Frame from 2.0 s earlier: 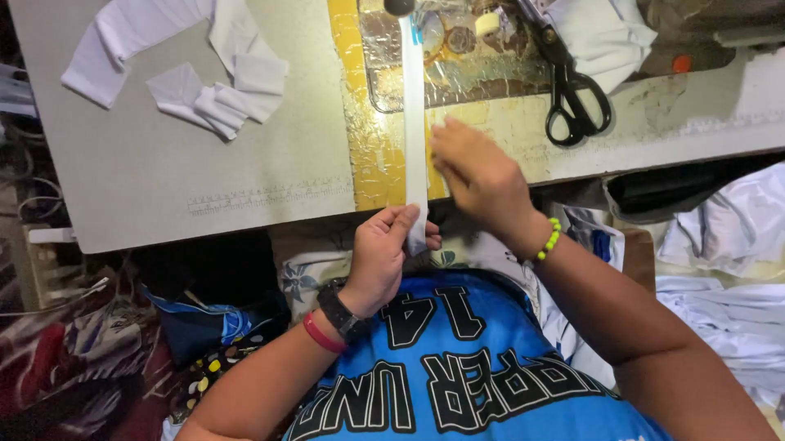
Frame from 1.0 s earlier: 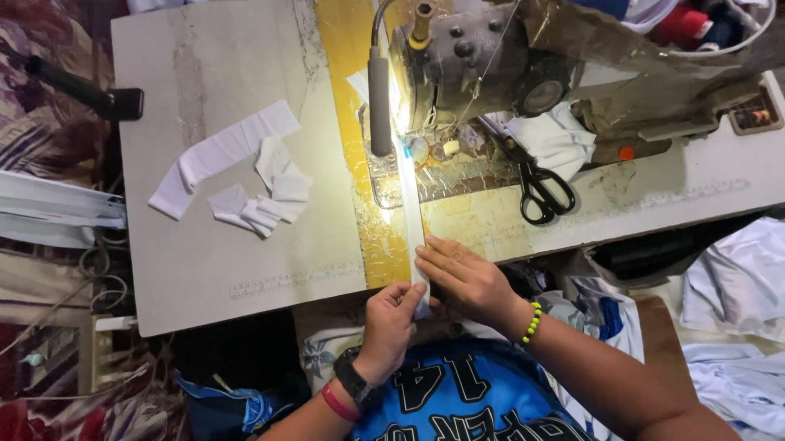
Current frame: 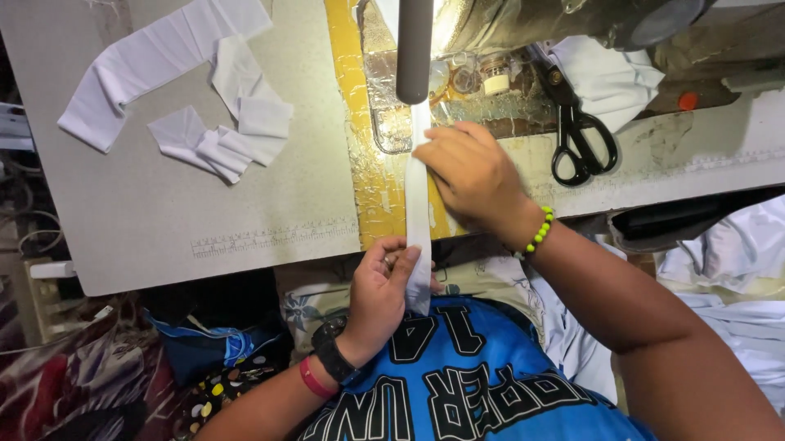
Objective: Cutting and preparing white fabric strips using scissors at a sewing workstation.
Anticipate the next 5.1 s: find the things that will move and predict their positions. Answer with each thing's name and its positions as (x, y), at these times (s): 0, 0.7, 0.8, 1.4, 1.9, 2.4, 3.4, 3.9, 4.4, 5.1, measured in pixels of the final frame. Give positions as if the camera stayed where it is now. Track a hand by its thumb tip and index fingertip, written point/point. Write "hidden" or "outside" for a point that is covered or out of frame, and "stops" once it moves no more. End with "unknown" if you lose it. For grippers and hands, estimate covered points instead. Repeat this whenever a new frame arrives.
white fabric strip: (418, 196) (428, 192) (435, 196) (424, 174) (429, 149) (446, 151) (453, 159) (442, 163) (428, 136) (429, 93)
left hand: (419, 253)/(417, 243) (427, 242)/(431, 244) (431, 242)/(433, 245) (421, 239)/(420, 231) (419, 185)/(430, 193) (431, 187)/(439, 193) (424, 192)/(431, 206) (427, 148)/(417, 124) (420, 151)/(410, 133) (406, 136)/(414, 121)
right hand: (417, 159)/(412, 155) (438, 207)/(429, 192) (431, 244)/(418, 220) (419, 184)/(410, 177) (434, 118)/(417, 115) (453, 185)/(451, 177) (442, 201)/(436, 198) (426, 223)/(434, 220) (422, 219)/(422, 215) (421, 132)/(419, 128)

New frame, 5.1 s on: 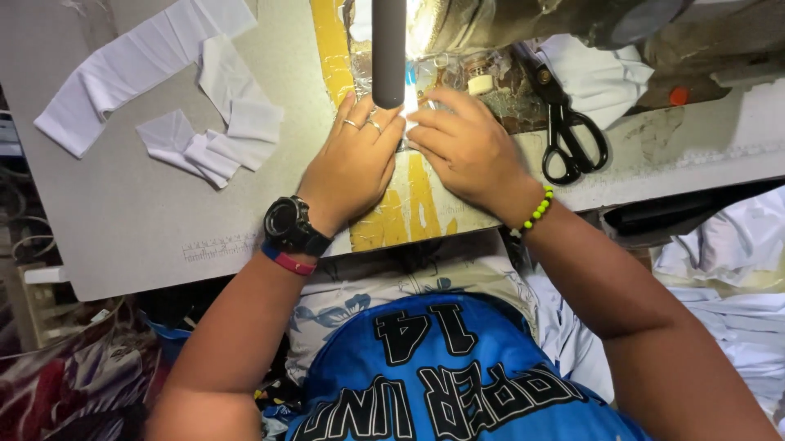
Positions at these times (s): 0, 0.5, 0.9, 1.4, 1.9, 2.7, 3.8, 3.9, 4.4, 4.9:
white fabric strip: (410, 104) (411, 93) (362, 25) outside outside outside hidden hidden hidden hidden
white fabric strip: (239, 137) (239, 137) (239, 137) (215, 116) (427, 291) (486, 300) (443, 235) (436, 244) (431, 234) (423, 227)
left hand: (394, 142)/(403, 125) (401, 117)/(406, 101) (400, 113)/(398, 113) (245, 64)/(204, 76) (432, 282)/(421, 268) (479, 293)/(471, 264) (442, 224)/(442, 210) (444, 232)/(434, 216) (439, 227)/(431, 202) (411, 205)/(407, 196)
right hand: (408, 138)/(407, 134) (411, 137)/(414, 106) (666, 109)/(717, 72) (682, 116)/(728, 86) (396, 289)/(392, 257) (502, 263)/(501, 245) (414, 257)/(411, 246) (418, 256)/(413, 249) (404, 264)/(411, 259) (400, 268)/(411, 255)

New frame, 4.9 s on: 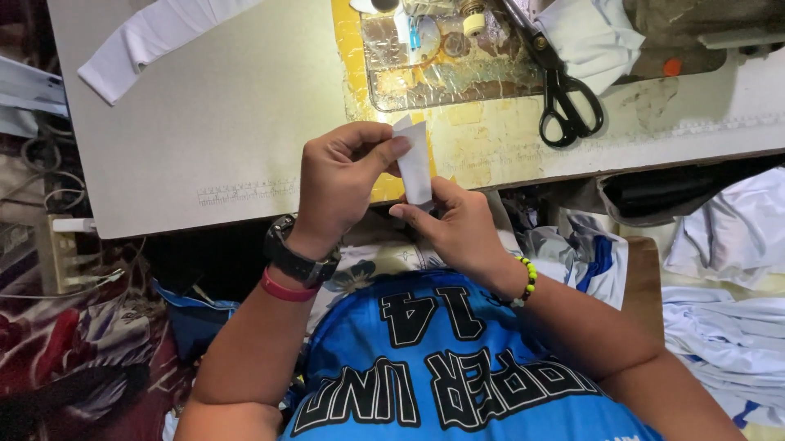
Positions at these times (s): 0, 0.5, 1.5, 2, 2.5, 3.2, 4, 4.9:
white fabric strip: (415, 165) (407, 164) (402, 142) (417, 115) (416, 114) (418, 127) (415, 160) (413, 150)
left hand: (404, 141)/(401, 136) (401, 135)/(396, 130) (400, 87)/(396, 89) (413, 62)/(404, 54) (414, 63)/(403, 53) (419, 61)/(404, 46) (424, 232)/(423, 225) (424, 238)/(418, 222)
right hand: (394, 211)/(406, 204) (402, 211)/(411, 206) (414, 211)/(404, 197) (421, 146)/(415, 141) (423, 136)/(413, 132) (679, 66)/(733, 28) (409, 283)/(433, 282) (413, 184)/(403, 180)

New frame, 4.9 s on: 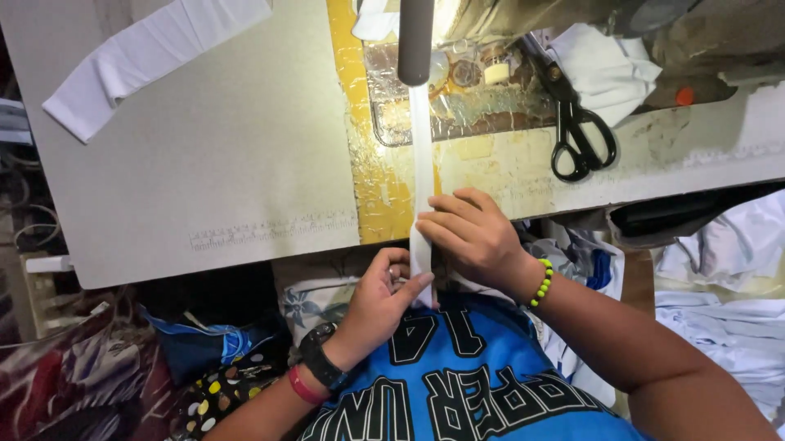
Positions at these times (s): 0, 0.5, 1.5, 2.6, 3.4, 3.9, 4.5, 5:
white fabric strip: (422, 190) (414, 184) (420, 171) (417, 176) (420, 169) (418, 133) (428, 121) (429, 141)
left hand: (434, 281)/(426, 260) (413, 244)/(420, 239) (425, 253)/(427, 250) (416, 230)/(423, 226) (425, 242)/(424, 235) (418, 187)/(426, 195) (419, 174)/(422, 186) (421, 158)/(400, 152)
right hand: (424, 229)/(413, 223) (416, 150)/(407, 149) (421, 262)/(413, 226) (436, 126)/(421, 104) (422, 206)/(411, 195) (431, 126)/(410, 127) (435, 182)/(432, 168) (427, 214)/(419, 205)

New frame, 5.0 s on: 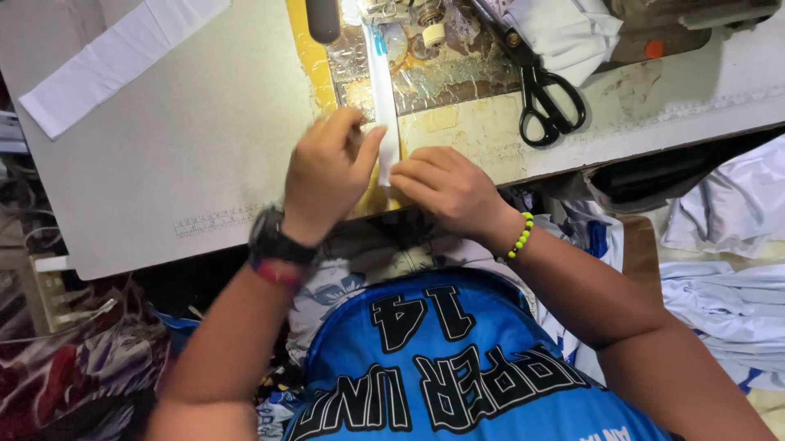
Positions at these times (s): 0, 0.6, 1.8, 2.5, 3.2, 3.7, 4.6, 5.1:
white fabric strip: (385, 110) (372, 88) (387, 40) outside outside stops
white fabric strip: (120, 55) (120, 55) (120, 55) (120, 55) (183, 136) (123, 134) (30, 94) (390, 130)
left hand: (388, 132)/(368, 129) (386, 115)/(379, 96) (376, 105)/(379, 98) (374, 59)/(369, 69) (288, 132)/(285, 132) (224, 86)/(225, 99) (2, 8)/(8, 3) (191, 172)/(149, 128)
right hand: (393, 184)/(387, 178) (399, 184)/(395, 179) (434, 93)/(439, 72) (645, 56)/(691, 12) (659, 56)/(689, 18) (654, 58)/(688, 28) (655, 70)/(662, 57) (244, 344)/(216, 182)

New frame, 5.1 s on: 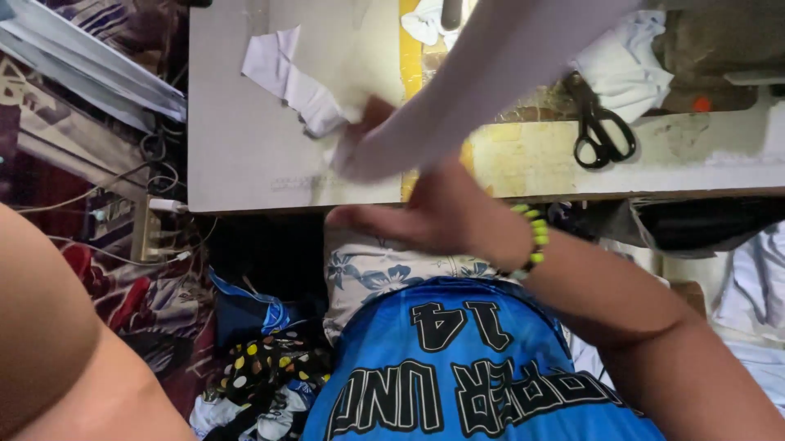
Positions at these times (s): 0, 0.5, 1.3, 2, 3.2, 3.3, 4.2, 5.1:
white fabric strip: (478, 80) (442, 191) (389, 253) (409, 254) (472, 162) (470, 152) (458, 143) (466, 108)
left hand: (346, 88)/(337, 51) (459, 144)/(453, 116) (395, 130)/(394, 128) (403, 250)/(414, 249) (459, 162)/(473, 148) (453, 149)/(460, 133) (448, 105)/(447, 106) (453, 79)/(450, 85)
right hand: (340, 223)/(349, 109) (489, 341)/(474, 296) (438, 178)/(447, 170) (424, 264)/(422, 261) (453, 202)/(446, 191) (452, 200)/(448, 192) (456, 207)/(457, 203) (462, 148)/(457, 146)

